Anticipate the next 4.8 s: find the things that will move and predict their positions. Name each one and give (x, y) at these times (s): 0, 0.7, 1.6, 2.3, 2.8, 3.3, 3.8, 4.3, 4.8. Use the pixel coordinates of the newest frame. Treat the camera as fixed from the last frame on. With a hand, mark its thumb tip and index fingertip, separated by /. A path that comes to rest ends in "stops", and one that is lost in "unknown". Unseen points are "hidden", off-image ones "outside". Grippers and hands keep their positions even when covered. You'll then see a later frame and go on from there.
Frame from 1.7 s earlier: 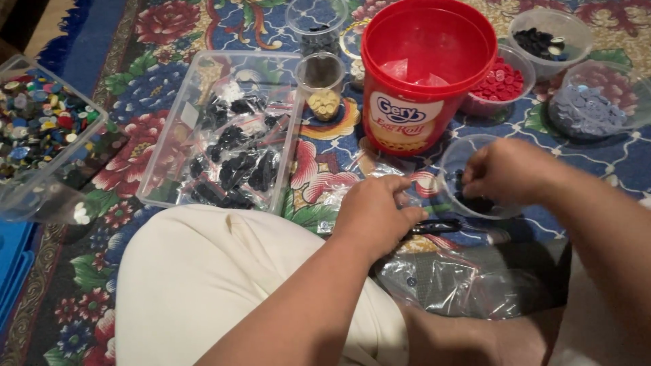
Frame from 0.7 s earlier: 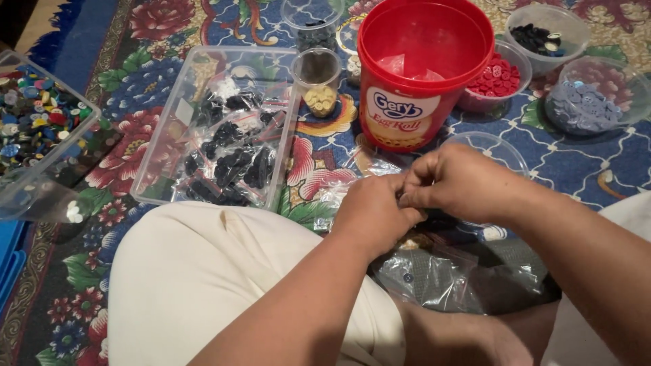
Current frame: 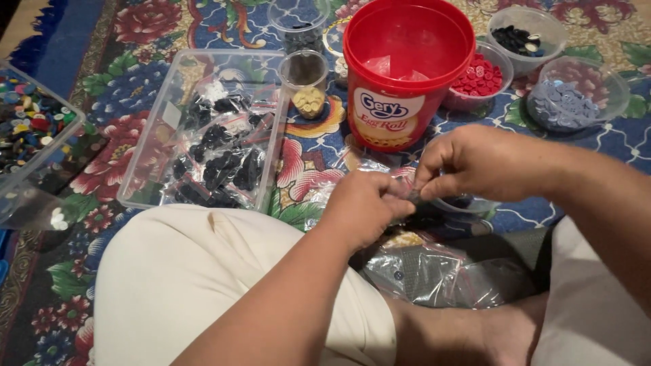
small clear zip bag of black buttons: (403, 190) (405, 183) (404, 183) (390, 197) (409, 215) (397, 190) (402, 189) (402, 194) (405, 190)
small black button: hidden hidden (419, 167) (386, 191) hidden hidden hidden hidden hidden
left hand: (404, 213)/(400, 200) (414, 190)/(412, 193) (407, 202)/(405, 196) (406, 204)/(397, 203) (413, 199)/(425, 189) (403, 206)/(400, 181) (408, 210)/(404, 183) (412, 219)/(406, 192) (412, 213)/(402, 185)
right hand: (431, 198)/(429, 200) (467, 190)/(461, 188) (438, 175)/(430, 176) (407, 193)/(391, 188) (430, 201)/(418, 204) (466, 185)/(461, 184) (464, 190)/(463, 190) (428, 189)/(438, 191) (459, 181)/(448, 176)

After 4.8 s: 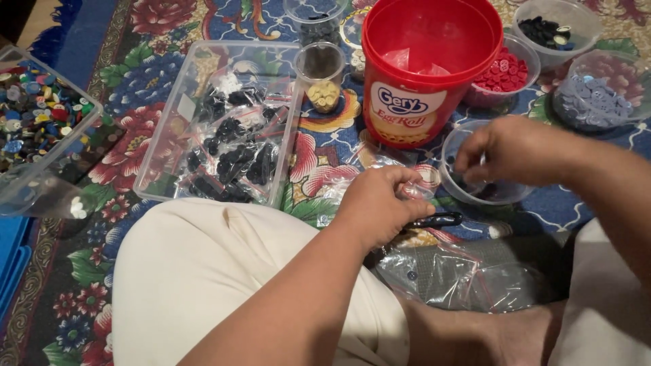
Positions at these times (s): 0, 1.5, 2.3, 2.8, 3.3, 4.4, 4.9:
right hand: (474, 181)/(462, 175) (437, 190)/(417, 187) (471, 179)/(475, 179) (438, 180)/(434, 190) (471, 150)/(467, 164) (483, 179)/(471, 172) (468, 195)/(458, 194)

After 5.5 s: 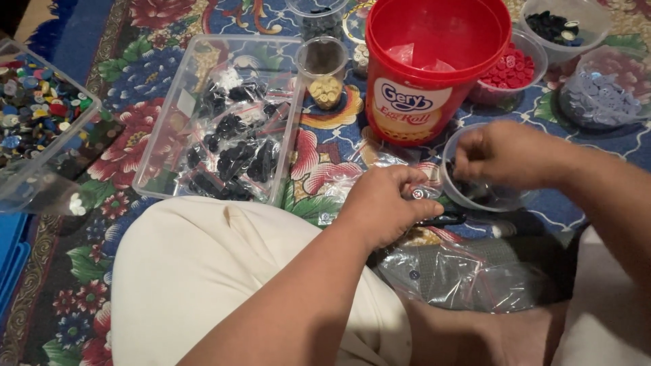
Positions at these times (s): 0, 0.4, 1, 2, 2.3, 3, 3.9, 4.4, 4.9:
small clear zip bag of black buttons: (422, 189) (419, 189) (414, 171) (405, 140) (413, 133) (412, 180) (430, 185) (431, 186) (433, 190)
left hand: (434, 213)/(424, 188) (432, 216)/(426, 195) (435, 189)/(423, 156) (393, 159)/(409, 129) (390, 137)/(407, 134) (433, 179)/(412, 180) (444, 180)/(443, 176) (438, 165)/(431, 163) (432, 170)/(432, 171)
right hand: (467, 178)/(470, 179) (434, 191)/(442, 198) (444, 176)/(443, 169) (426, 127)/(414, 122) (438, 120)/(434, 128) (434, 174)/(434, 173) (442, 174)/(432, 173) (446, 167)/(444, 172) (443, 165)/(442, 173)

